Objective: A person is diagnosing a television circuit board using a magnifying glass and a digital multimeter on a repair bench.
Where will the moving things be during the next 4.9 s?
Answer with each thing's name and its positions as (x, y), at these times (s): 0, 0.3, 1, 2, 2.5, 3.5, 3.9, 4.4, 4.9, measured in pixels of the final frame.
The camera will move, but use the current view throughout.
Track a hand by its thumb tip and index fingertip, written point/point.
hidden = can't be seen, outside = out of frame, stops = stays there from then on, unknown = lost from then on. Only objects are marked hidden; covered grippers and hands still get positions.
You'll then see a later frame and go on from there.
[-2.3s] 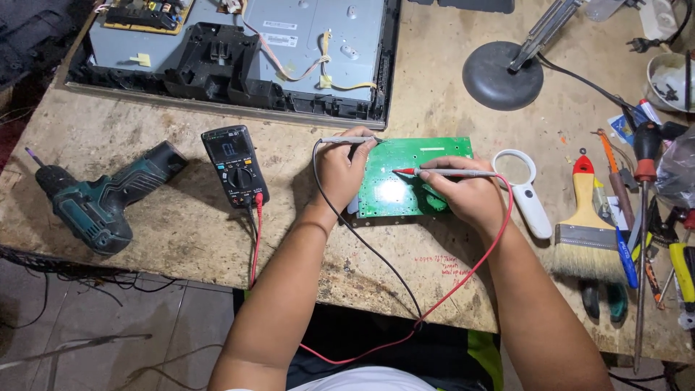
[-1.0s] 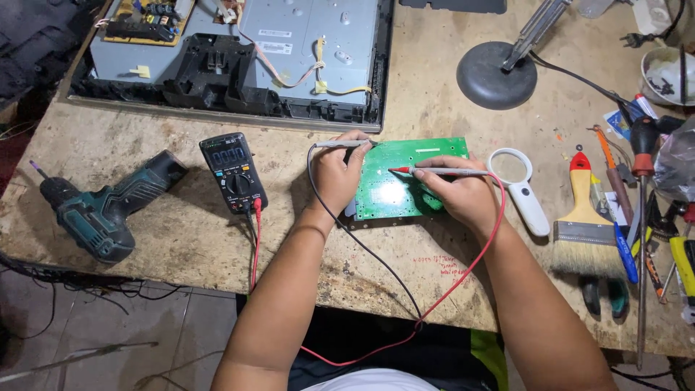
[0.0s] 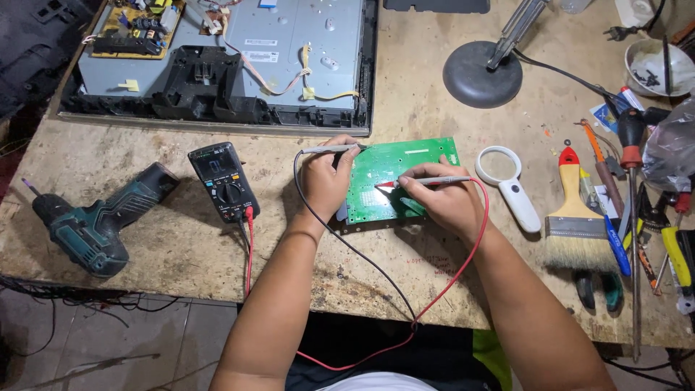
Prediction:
red multimeter probe: (426, 181) (426, 181) (424, 182) (475, 156) (502, 135) (468, 149) stops
right hand: (401, 180)/(403, 178) (400, 180)/(401, 178) (400, 189)/(402, 182) (447, 160)/(448, 144) (477, 140)/(475, 145) (441, 152)/(440, 158) (444, 154)/(443, 159) (444, 155)/(444, 158) (442, 162)/(441, 167)

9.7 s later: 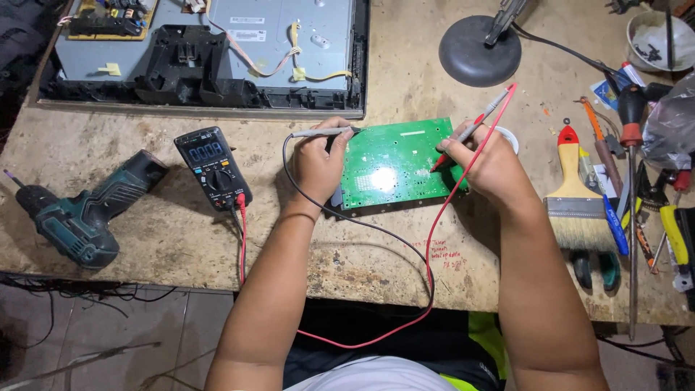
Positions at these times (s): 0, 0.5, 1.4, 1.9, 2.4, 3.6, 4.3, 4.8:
red multimeter probe: (471, 128) (476, 126) hidden hidden hidden (506, 137) stops
grey multimeter probe with black lead: (324, 131) (309, 121) (301, 120) stops
left hand: (349, 133)/(347, 127) (330, 132)/(336, 137) stops

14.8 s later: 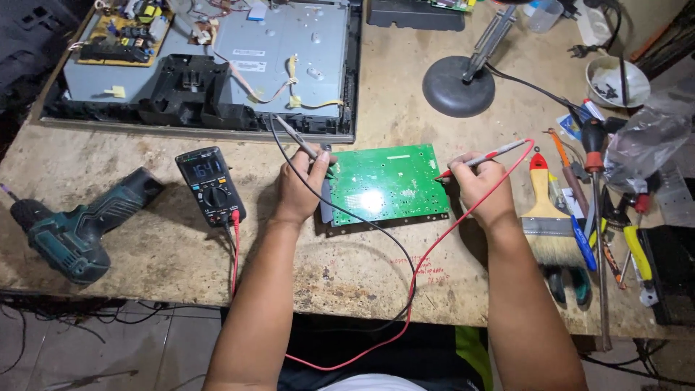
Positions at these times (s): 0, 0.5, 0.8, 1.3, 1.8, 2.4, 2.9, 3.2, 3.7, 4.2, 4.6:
red multimeter probe: (481, 160) (484, 158) (483, 159) (484, 157) (486, 157) (486, 157) (485, 158) (473, 165) (462, 170) stops
right hand: (454, 166)/(448, 167) (454, 166)/(448, 168) (455, 164)/(450, 168) (456, 165)/(454, 164) (458, 162)/(454, 167) (458, 164)/(454, 168) (457, 165)/(453, 165) (445, 170)/(443, 169) (436, 177)/(431, 177) stops

